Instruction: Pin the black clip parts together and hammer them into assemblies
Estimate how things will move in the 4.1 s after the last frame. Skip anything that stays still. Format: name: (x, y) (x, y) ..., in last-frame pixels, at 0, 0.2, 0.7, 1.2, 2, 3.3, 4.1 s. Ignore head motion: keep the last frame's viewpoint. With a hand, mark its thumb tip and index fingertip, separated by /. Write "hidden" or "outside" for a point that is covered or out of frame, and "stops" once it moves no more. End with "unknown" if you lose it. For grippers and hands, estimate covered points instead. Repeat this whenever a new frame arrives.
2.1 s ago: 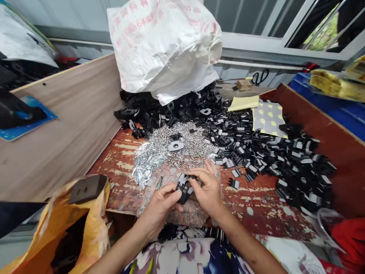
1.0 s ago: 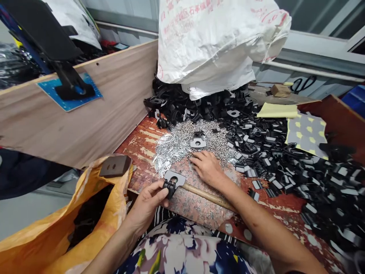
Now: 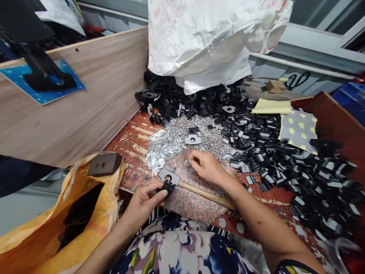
small wooden-handled hammer: (200, 193) (200, 193) (200, 193) (200, 193) hidden (158, 200) (204, 185)
black clip plate with hole: (168, 180) (173, 184) (159, 185) (165, 180) (168, 176) (143, 208) hidden
small black clip piece: (167, 187) (174, 197) (165, 193) (157, 188) (162, 188) hidden hidden
silver metal pin: hidden hidden hidden (180, 171) (165, 183) hidden hidden
left hand: (169, 191)/(170, 195) (178, 204)/(175, 208) (157, 191)/(148, 205) (157, 182)/(157, 189) (163, 176)/(166, 181) (139, 195)/(141, 208) (88, 208)/(92, 203)
right hand: (191, 163)/(190, 166) (181, 201)/(184, 198) (173, 165)/(173, 172) (183, 169)/(184, 169) (171, 185)/(167, 189) (177, 206)/(162, 193) (188, 149)/(190, 140)

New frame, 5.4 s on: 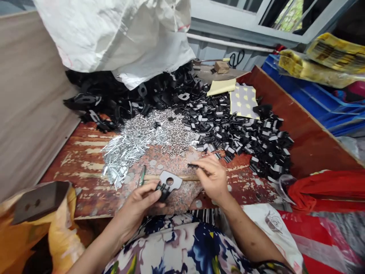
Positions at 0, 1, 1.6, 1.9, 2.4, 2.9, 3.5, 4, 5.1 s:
black clip plate with hole: (168, 183) (137, 185) (128, 190) (132, 188) (135, 189) (144, 193) (125, 185) (111, 189) (113, 190)
small black clip piece: (193, 165) (143, 191) (130, 197) (134, 194) (136, 196) (148, 205) (123, 194) (115, 200) hidden
left hand: (164, 192)/(162, 193) (142, 193)/(148, 197) (127, 199)/(132, 205) (131, 196)/(133, 203) (134, 197)/(136, 202) (153, 206)/(153, 215) (126, 191)/(121, 201) (116, 187)/(123, 191) (119, 191)/(121, 197)
right hand: (197, 167)/(190, 165) (151, 193)/(138, 190) (168, 145)/(163, 144) (180, 139)/(176, 136) (171, 152)/(174, 154) (151, 219)/(155, 199) (166, 157)/(164, 160) (133, 190)/(118, 199) (117, 208)/(124, 209)

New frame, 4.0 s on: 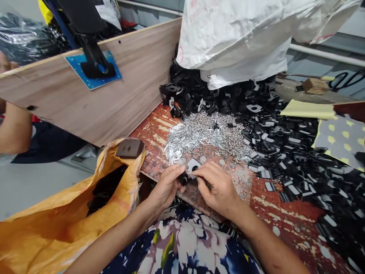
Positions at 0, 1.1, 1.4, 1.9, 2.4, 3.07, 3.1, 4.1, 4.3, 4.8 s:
small wooden-handled hammer: hidden hidden hidden (207, 182) (181, 189) (202, 179) (202, 178) (224, 195) stops
black clip plate with hole: (191, 169) (191, 169) (191, 172) (161, 193) (161, 191) (111, 189) (108, 187) hidden hidden hidden
black clip plate with hole: hidden hidden hidden hidden hidden hidden hidden (205, 164) (200, 165) (195, 170)
left hand: (186, 167)/(187, 173) (188, 172)/(184, 177) (188, 179)/(185, 180) (160, 182)/(163, 186) (159, 180)/(159, 192) (116, 180)/(117, 180) (110, 180)/(111, 180) (203, 160)/(203, 158) (199, 165)/(198, 169) (194, 176)/(193, 175)
right hand: (201, 178)/(189, 179) (186, 185)/(186, 189) (186, 186)/(181, 181) (215, 191)/(218, 189) (201, 198)/(187, 183) (213, 183)/(206, 178) (213, 179)/(207, 175) (217, 160)/(212, 164) (221, 138)/(212, 137) (234, 126)/(227, 125)

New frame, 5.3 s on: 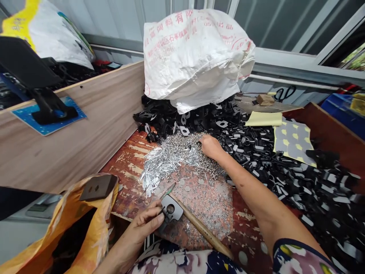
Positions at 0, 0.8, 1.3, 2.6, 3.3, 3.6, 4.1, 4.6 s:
small wooden-handled hammer: (196, 222) (196, 222) (196, 222) (196, 222) (180, 214) (173, 211) (163, 206) (172, 210)
black clip plate with hole: (171, 209) (190, 195) (179, 199) (157, 198) (158, 193) (155, 192) (122, 217) (133, 231)
small black clip piece: (200, 143) (190, 199) (175, 206) (149, 207) (153, 205) hidden hidden hidden
left hand: (164, 215)/(167, 212) (190, 202)/(192, 214) (177, 210)/(178, 213) (148, 199)/(151, 201) (151, 193)/(154, 198) (152, 191)/(150, 197) (117, 224)/(122, 206) (132, 218)/(137, 231)
right hand: (203, 144)/(198, 143) (196, 196)/(184, 192) (196, 196)/(186, 193) (190, 178)/(183, 180) (163, 203)/(153, 201) (158, 211)/(149, 205) (163, 216)/(163, 210) (186, 220)/(175, 207)

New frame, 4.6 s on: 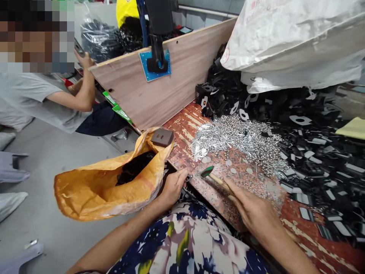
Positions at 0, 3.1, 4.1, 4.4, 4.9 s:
small wooden-handled hammer: (220, 182) hidden (356, 251) stops
black clip plate with hole: hidden (215, 117) (255, 203) (251, 197) (256, 190)
small black clip piece: hidden hidden hidden (346, 238) (319, 214)
left hand: (187, 171)/(187, 183) (224, 106)/(221, 106) (251, 211)/(246, 207) (253, 191)/(242, 190) (255, 193)/(245, 194)

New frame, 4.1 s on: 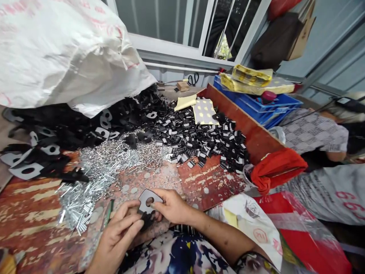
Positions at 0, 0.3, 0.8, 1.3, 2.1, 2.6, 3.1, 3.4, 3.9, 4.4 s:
black clip plate with hole: (148, 204) (135, 209) (133, 200) (126, 200) (89, 219) (98, 209) (108, 210) (103, 213) (89, 218) (83, 215)
small black clip piece: hidden (201, 160) (176, 169) (127, 204) (88, 230) (103, 220) (112, 222) (103, 228) (77, 237) (79, 234)
left hand: (140, 221)/(142, 217) (124, 209)/(131, 208) (127, 208)/(129, 212) (125, 206)/(132, 206) (88, 233)/(93, 232) (110, 220)/(106, 230) (118, 220)/(114, 233) (110, 224)/(104, 239) (74, 229)/(80, 237) (76, 218)/(89, 222)
right hand: (150, 203)/(145, 196) (204, 160)/(199, 157) (179, 169)/(174, 167) (137, 195)/(126, 198) (116, 184)/(120, 186) (128, 196)/(126, 203) (122, 214)/(116, 220) (120, 207)/(110, 213) (131, 180)/(127, 184) (90, 218)/(87, 225)

